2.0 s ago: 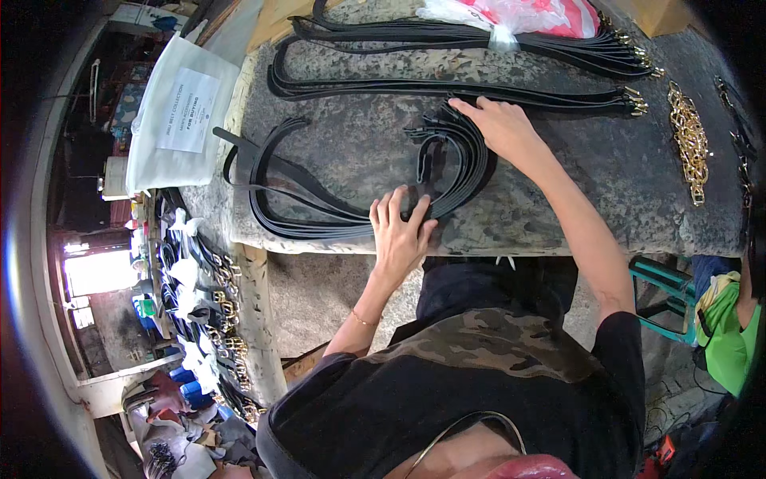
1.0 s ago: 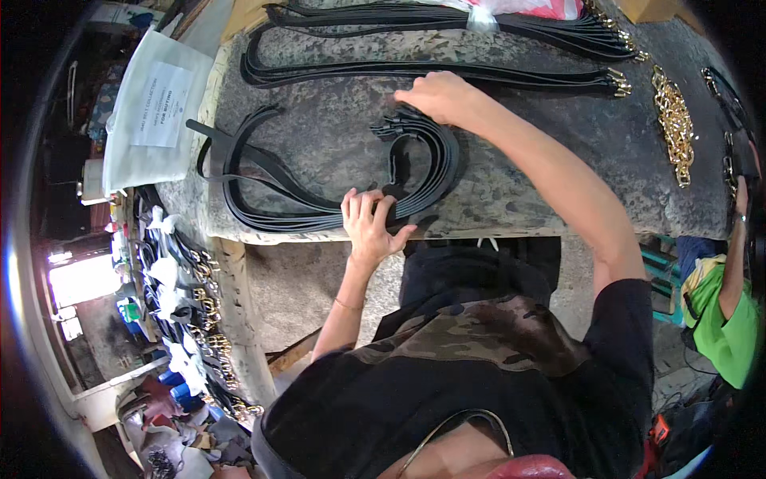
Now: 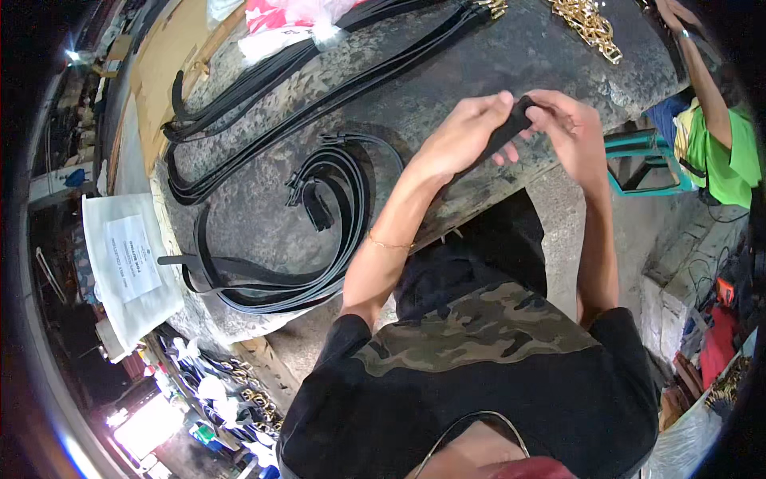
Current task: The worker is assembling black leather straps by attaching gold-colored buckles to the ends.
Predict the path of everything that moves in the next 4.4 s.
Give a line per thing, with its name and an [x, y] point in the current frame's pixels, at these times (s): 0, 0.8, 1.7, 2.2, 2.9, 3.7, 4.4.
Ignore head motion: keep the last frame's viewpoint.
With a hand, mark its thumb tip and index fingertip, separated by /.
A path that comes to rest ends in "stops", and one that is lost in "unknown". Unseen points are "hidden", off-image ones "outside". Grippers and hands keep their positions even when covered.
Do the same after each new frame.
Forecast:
black leather strap: [493, 141] [499, 148] [510, 161] [533, 195] [547, 202] [537, 134] [506, 122]
left hand: [509, 95]/[517, 111] [495, 143]/[511, 151] [500, 157]/[521, 169] [511, 190]/[532, 205] [523, 204]/[526, 218] [538, 145]/[530, 147] [507, 134]/[495, 148]
right hand: [530, 112]/[523, 98] [527, 111]/[523, 97] [535, 134]/[535, 113] [548, 157]/[551, 137] [632, 152]/[537, 163] [557, 116]/[540, 99] [622, 65]/[622, 61]

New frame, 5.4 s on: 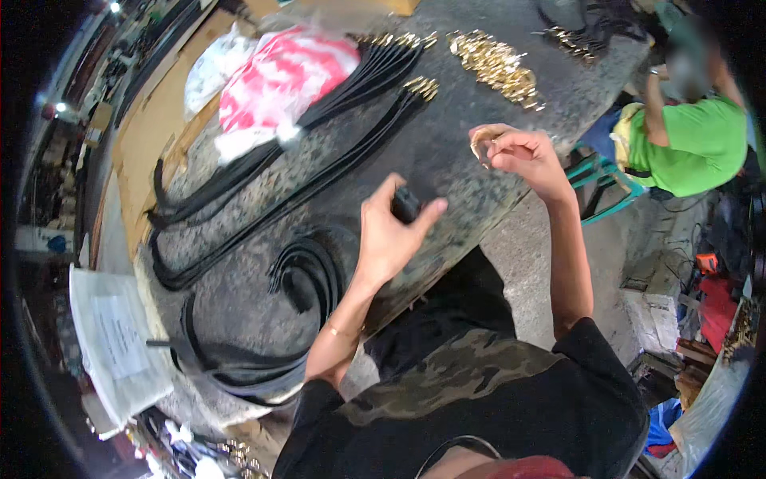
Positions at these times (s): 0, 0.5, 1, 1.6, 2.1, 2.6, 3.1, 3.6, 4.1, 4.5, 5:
black leather strap: [406, 205] [402, 195] [390, 191] [386, 190] [392, 197] [435, 207] [443, 216] [442, 213] [431, 229] [429, 230] [422, 219]
gold buckle: [481, 148] [431, 221] [440, 221] [449, 211] [442, 217] [438, 218] [435, 220] [458, 224] [445, 220] [441, 214] [435, 203]
left hand: [438, 203]/[421, 204] [431, 198]/[424, 197] [427, 189]/[412, 190] [415, 188]/[400, 186] [413, 193]/[394, 193] [449, 226]/[437, 187] [449, 236]/[446, 197] [414, 217]/[444, 193] [405, 230]/[433, 211] [438, 231]/[429, 218] [453, 231]/[435, 226]
right hand: [499, 165]/[495, 158] [431, 219]/[432, 215] [447, 214]/[432, 206] [443, 204]/[439, 194] [434, 213]/[432, 197] [430, 214]/[426, 203] [441, 217]/[428, 203] [464, 202]/[445, 176] [454, 212]/[444, 184] [450, 222]/[445, 198] [451, 210]/[446, 192]

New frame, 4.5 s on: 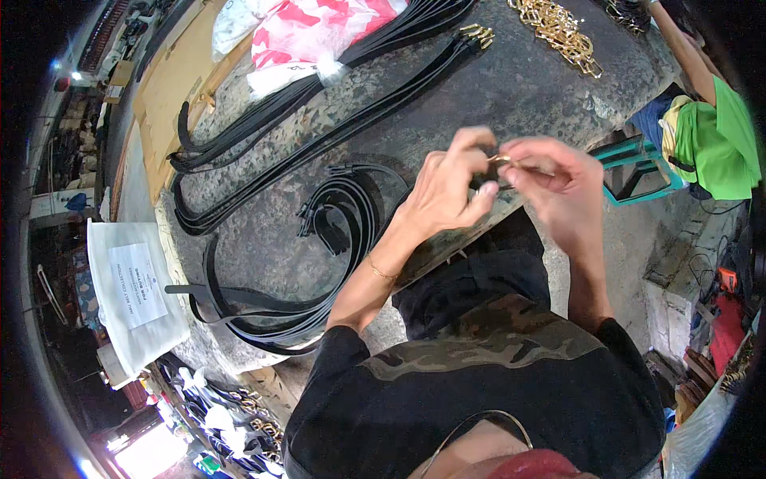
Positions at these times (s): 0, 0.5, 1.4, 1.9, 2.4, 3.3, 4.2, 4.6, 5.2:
black leather strap: [485, 180] [477, 167] [476, 153] [485, 150] [475, 183] [454, 179] [452, 193] [465, 197] [458, 185]
gold buckle: [499, 164] [493, 152] [504, 138] [505, 132] [514, 128] [495, 112] [499, 124] [493, 132] [502, 123]
left hand: [495, 182]/[485, 167] [509, 185]/[488, 178] [498, 162]/[496, 161] [498, 162]/[496, 148] [496, 139]/[513, 150] [465, 122]/[472, 119] [504, 135]/[512, 150] [494, 135]/[498, 149] [502, 136]/[508, 134]
right hand: [509, 174]/[507, 148] [509, 163]/[507, 142] [506, 158]/[502, 125] [513, 145]/[509, 124] [522, 129]/[517, 119] [501, 139]/[504, 123] [506, 133]/[493, 134] [506, 129]/[492, 132] [515, 122]/[501, 119]

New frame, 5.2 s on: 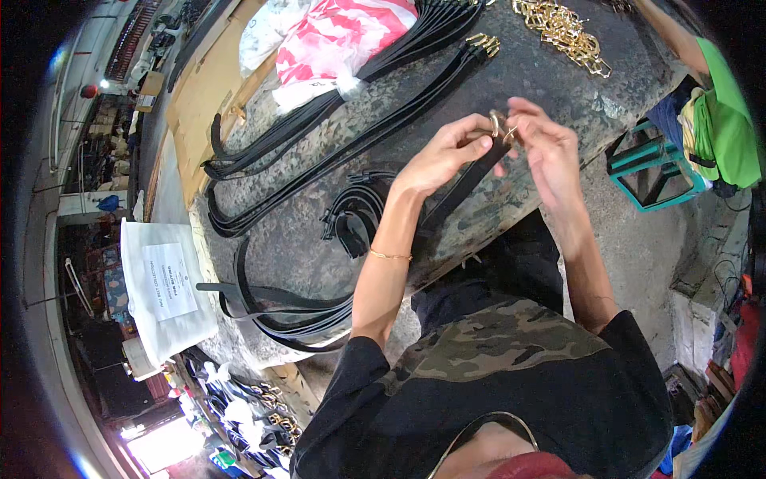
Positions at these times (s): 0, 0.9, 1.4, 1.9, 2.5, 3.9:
black leather strap: [462, 189] [462, 186] [459, 198] [403, 251] [393, 241] [386, 269]
gold buckle: [502, 127] [522, 134] [526, 145] [522, 159] [518, 153] [511, 170]
left hand: [498, 140]/[509, 137] [442, 205]/[411, 155] [461, 216]/[441, 190] [497, 210]/[477, 171] [497, 195]/[481, 167] [502, 219]/[484, 189]
right hand: [514, 126]/[502, 124] [508, 150]/[511, 136] [506, 158]/[506, 151] [501, 166]/[506, 159] [501, 169]/[501, 154] [517, 201]/[495, 181]

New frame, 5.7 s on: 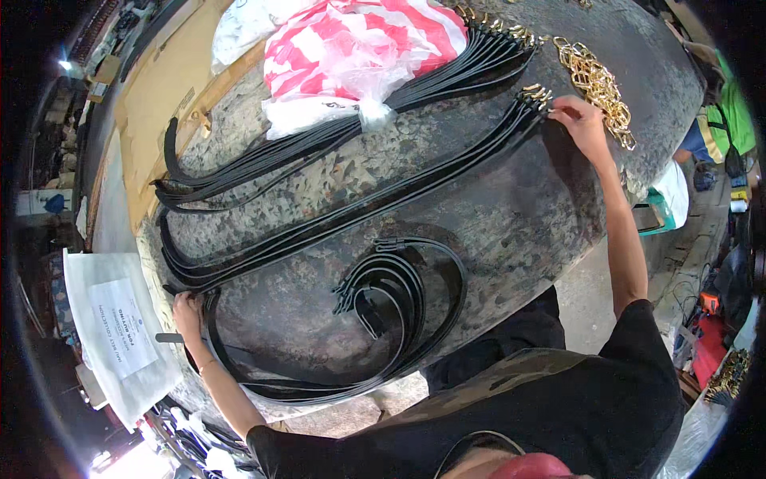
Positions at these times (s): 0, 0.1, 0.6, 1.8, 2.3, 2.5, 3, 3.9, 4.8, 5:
black leather strap: [359, 219] [359, 215] [334, 197] stops
black leather strap: [452, 314] [452, 314] [456, 331] [460, 297] [503, 257] [505, 278] [463, 376] [508, 431] [533, 452] [530, 449]
left hand: [193, 296]/[188, 289] [195, 291]/[175, 283] outside [482, 303]/[477, 290] [498, 246]/[482, 230] [482, 229]/[467, 217] [564, 262]/[544, 225] [569, 309]/[566, 289] [579, 328]/[571, 318] [583, 335]/[570, 325]
right hand: [557, 112]/[558, 103] [552, 110]/[552, 97] [420, 250]/[410, 225] [426, 217]/[393, 201] [498, 213]/[500, 180] [505, 217]/[502, 189] [565, 221]/[563, 208] [626, 241]/[610, 231] [629, 313]/[627, 295] [615, 320]/[627, 298]

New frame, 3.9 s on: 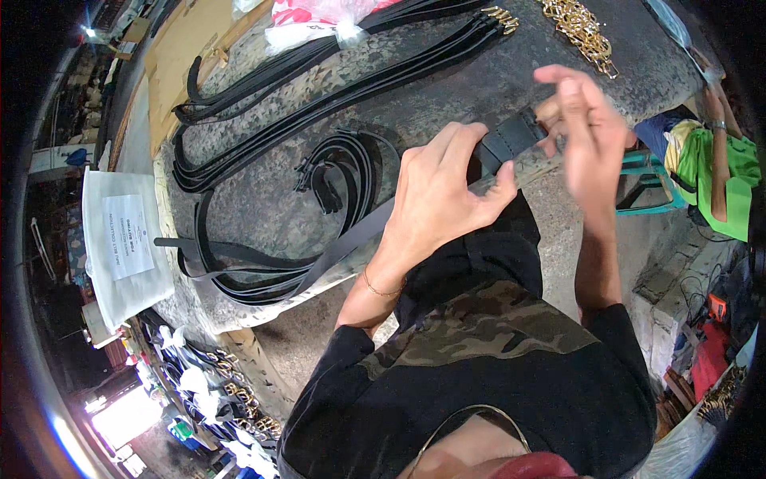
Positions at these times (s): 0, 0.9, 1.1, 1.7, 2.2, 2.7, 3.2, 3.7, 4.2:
left hand: [500, 168]/[485, 135] [503, 175]/[474, 142] [509, 183]/[476, 150] [505, 184]/[471, 148] [499, 178]/[476, 133] [510, 179]/[513, 137] [501, 171]/[500, 132] [548, 151]/[533, 122] [526, 139]/[531, 122]
right hand: [551, 87]/[535, 85] [556, 141]/[541, 113] [541, 155]/[542, 116] [509, 187]/[528, 113] [543, 131]/[494, 123] [538, 137]/[502, 115] [525, 160]/[527, 111] [594, 86]/[562, 92] [631, 89]/[555, 85]

